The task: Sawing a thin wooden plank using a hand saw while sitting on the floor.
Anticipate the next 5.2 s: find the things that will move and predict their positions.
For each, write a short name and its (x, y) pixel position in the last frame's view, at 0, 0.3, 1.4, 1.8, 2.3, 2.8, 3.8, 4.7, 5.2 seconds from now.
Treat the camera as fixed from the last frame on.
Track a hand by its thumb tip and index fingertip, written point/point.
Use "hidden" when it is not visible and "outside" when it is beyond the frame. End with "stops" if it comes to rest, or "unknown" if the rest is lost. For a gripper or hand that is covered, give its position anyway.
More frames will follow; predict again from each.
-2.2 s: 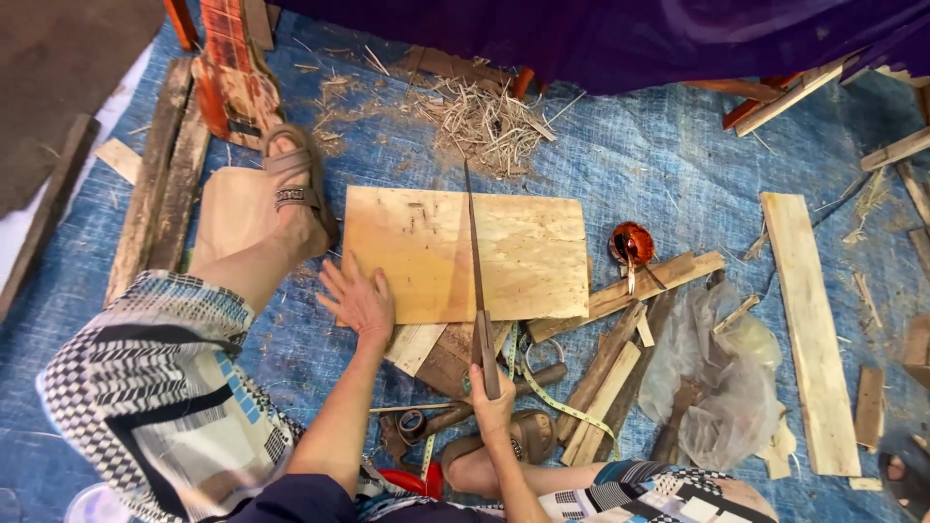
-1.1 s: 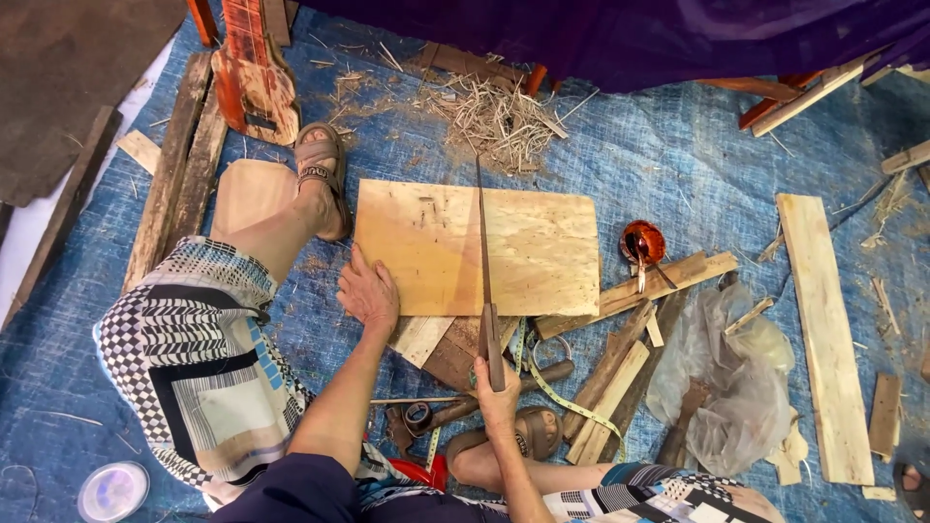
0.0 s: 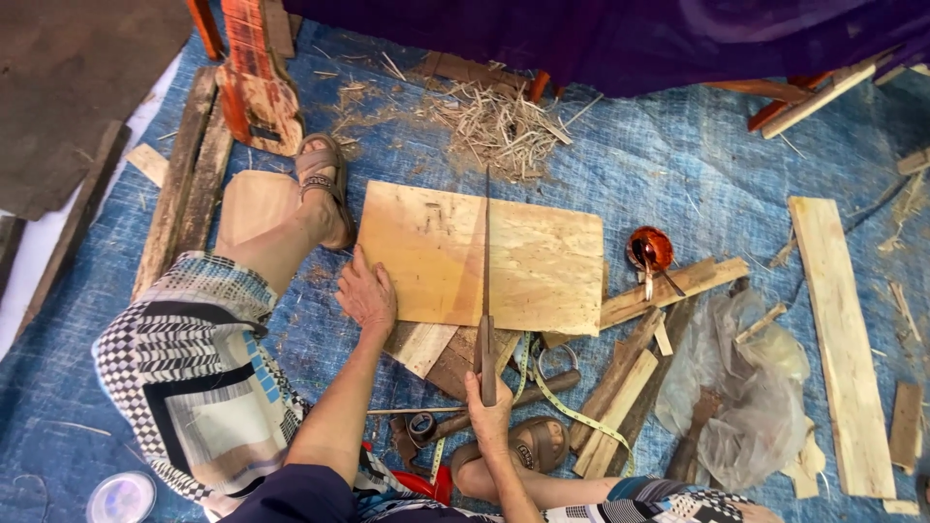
hand saw with wooden handle: (487, 295) (486, 296) (500, 289) (512, 263) (503, 245) (503, 288) (503, 248) (506, 270) (501, 258)
wide thin wooden board: (481, 259) (480, 259) (478, 265) (495, 285) (482, 272) (480, 277) stops
left hand: (379, 266)/(355, 245) (383, 266)/(359, 243) (477, 186)/(466, 210) (497, 200)/(488, 214) (493, 200)/(484, 220) stops
right hand: (468, 376)/(470, 388) (469, 378)/(470, 388) (492, 361)/(489, 378) (496, 330)/(491, 343) (488, 306)/(489, 324) (496, 356)/(493, 369) (491, 306)/(491, 325) (505, 341)/(502, 354) (494, 329)/(495, 346)

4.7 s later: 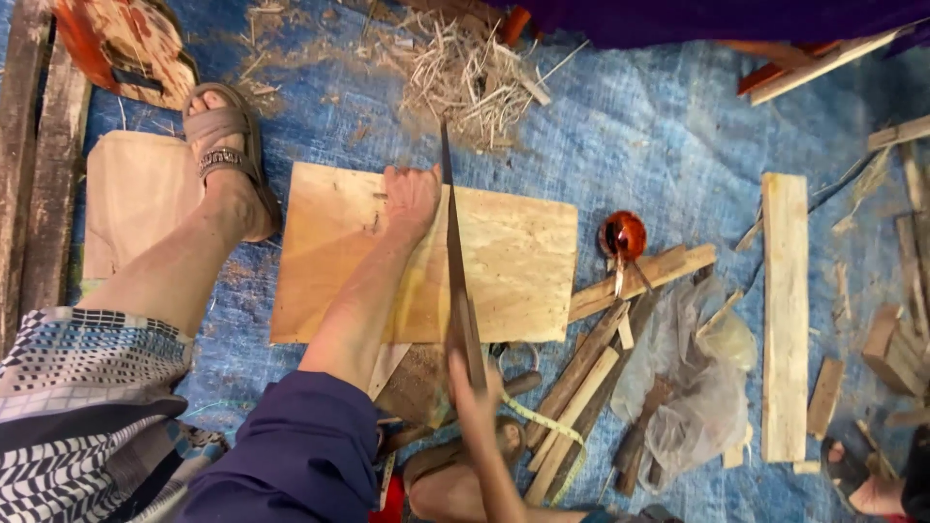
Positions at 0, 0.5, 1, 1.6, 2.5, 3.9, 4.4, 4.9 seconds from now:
hand saw with wooden handle: (458, 276) (453, 263) (457, 280) (448, 252) (444, 336) (451, 268) (451, 258) (452, 310)
left hand: (436, 172)/(428, 189) (440, 170)/(428, 195) (437, 155)/(427, 184) (428, 152)/(421, 177) (415, 149)/(408, 180) (427, 155)/(418, 178) (436, 169)/(426, 183) (436, 161)/(424, 181)
right hand: (454, 369)/(450, 380) (441, 356)/(442, 375) (445, 377)/(448, 395) (443, 364)/(438, 358) (440, 437)/(438, 435) (445, 373)/(444, 379) (439, 350)/(440, 362) (434, 406)/(437, 419)

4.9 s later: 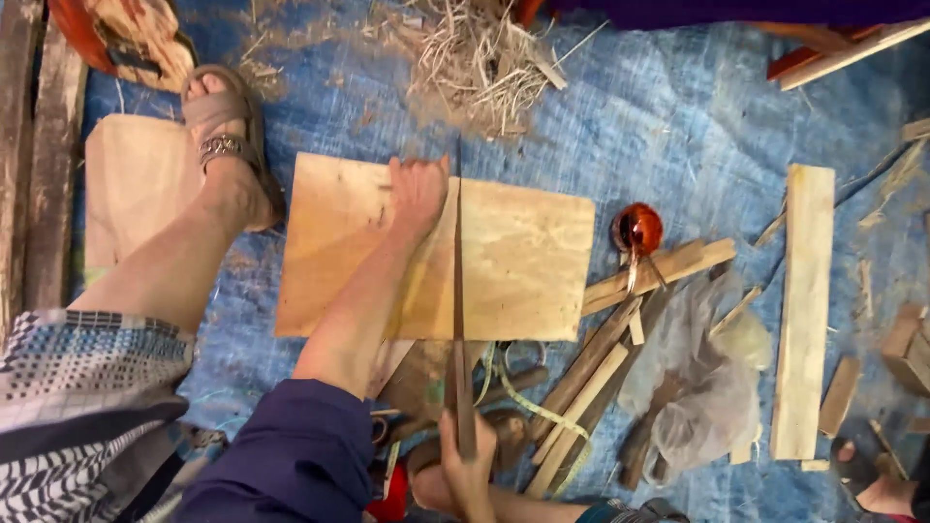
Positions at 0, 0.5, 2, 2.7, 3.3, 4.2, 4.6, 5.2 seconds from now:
hand saw with wooden handle: (459, 312) (459, 272) (463, 302) (453, 323) (461, 247) (463, 285) (459, 242) (459, 276)
wide thin wooden board: (439, 253) (431, 254) (439, 264) (433, 256) (438, 263) (441, 258) (437, 252) (438, 279)
left hand: (445, 159)/(432, 180) (436, 158)/(427, 179) (444, 170)/(436, 186) (441, 161)/(431, 182) (445, 166)/(432, 188) (444, 159)/(431, 183) (443, 156)/(430, 181) (395, 240)/(392, 219)
right hand: (441, 409)/(444, 422) (448, 379)/(448, 380) (452, 389)/(450, 402) (440, 422)/(443, 415) (444, 343)/(444, 351) (444, 382)/(441, 380) (440, 340)/(441, 356) (442, 346)/(437, 342)

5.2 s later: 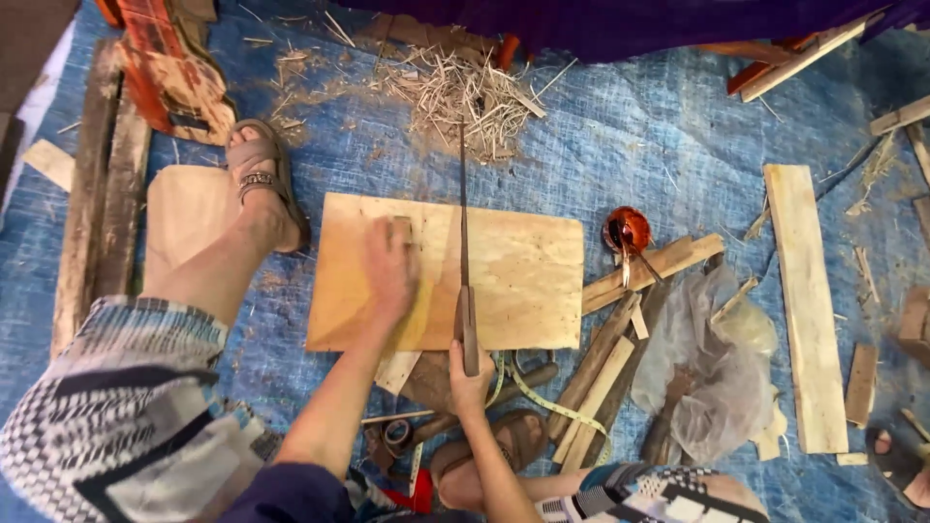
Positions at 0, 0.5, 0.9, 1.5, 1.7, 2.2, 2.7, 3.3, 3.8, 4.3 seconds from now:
hand saw with wooden handle: (465, 266) (462, 283) (456, 282) (459, 275) (466, 275) (464, 249) (468, 239) (476, 236) stops
wide thin wooden board: (449, 276) (448, 274) (441, 273) (443, 267) (448, 269) (447, 246) (449, 237) (448, 230) (458, 225) (458, 225)
thick brown wooden block: (427, 376) (427, 376) (427, 376) (427, 376) (427, 376) (414, 356) (414, 341) (408, 326) (413, 317) (427, 324)
left hand: (411, 246)/(406, 226) (322, 266)/(287, 253) (318, 281)/(292, 274) (312, 293)/(300, 298) (299, 295)/(288, 295) (350, 316)/(340, 327) (358, 300)/(344, 311) (367, 317)/(335, 298) (317, 326)/(310, 326) (303, 314)/(306, 312)
right hand: (458, 339)/(454, 337) (450, 372)/(490, 355) (447, 363)/(471, 353) (445, 357)/(452, 350) (443, 362)/(460, 349) (444, 342)/(474, 334) (446, 336)/(475, 328) (443, 338)/(475, 323) (450, 330)/(483, 317) (454, 366)/(477, 345)

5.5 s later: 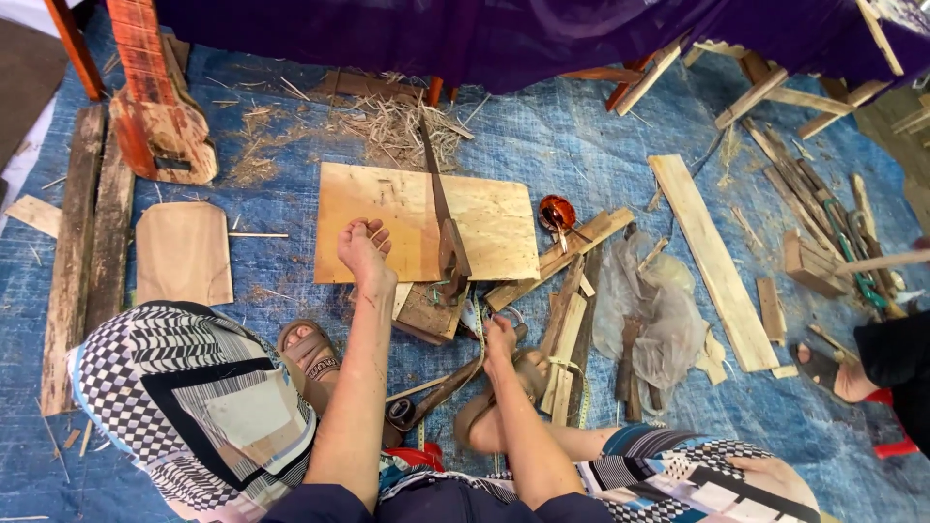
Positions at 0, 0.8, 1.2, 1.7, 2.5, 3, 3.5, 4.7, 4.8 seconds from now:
hand saw with wooden handle: (442, 214) (442, 214) (442, 214) (442, 214) (442, 214) (456, 204) (462, 197) (464, 224) (469, 251)
wide thin wooden board: (426, 225) (426, 225) (426, 225) (426, 225) (426, 225) (438, 227) (439, 234) (446, 233) (443, 224)
left hand: (357, 223)/(359, 220) (388, 213)/(388, 210) (393, 226)/(395, 224) (401, 226)/(403, 223) (399, 231)/(401, 230) (431, 232)/(429, 219) (439, 236)/(433, 214) (445, 234)/(435, 208) (443, 232)/(434, 206)
right hand: (488, 320)/(495, 317) (605, 283)/(622, 265) (709, 359)/(738, 350) (725, 376)/(738, 396) (551, 321)/(557, 316) (459, 273)/(471, 270) (469, 248)/(465, 265) (468, 292)/(468, 301) (474, 323)/(472, 328)

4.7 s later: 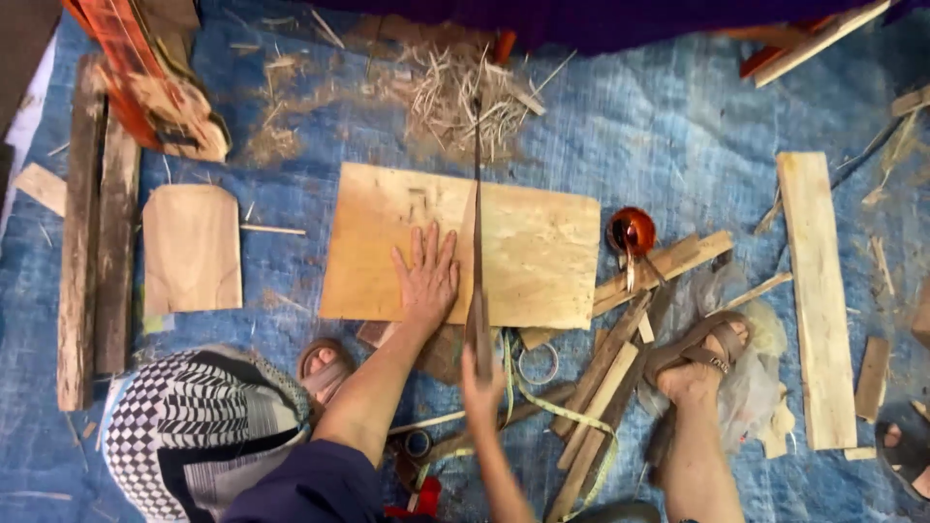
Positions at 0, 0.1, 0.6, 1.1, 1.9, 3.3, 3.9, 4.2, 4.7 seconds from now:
hand saw with wooden handle: (478, 261) (477, 303) (480, 275) (477, 258) (486, 284) (486, 251) (490, 300) (485, 285) (484, 309)
left hand: (456, 261)/(449, 227) (455, 259)/(448, 225) (454, 256)/(452, 227) (456, 260)/(453, 231) (439, 355)/(451, 329) (464, 269)/(460, 235) stops
right hand: (468, 350)/(468, 356) (467, 393)/(465, 394) (470, 368)/(472, 367) (473, 328)/(468, 355) (477, 366)/(472, 388) (475, 336)/(475, 337) (480, 380)/(478, 378) (474, 364)/(475, 353) (471, 390)/(468, 391)

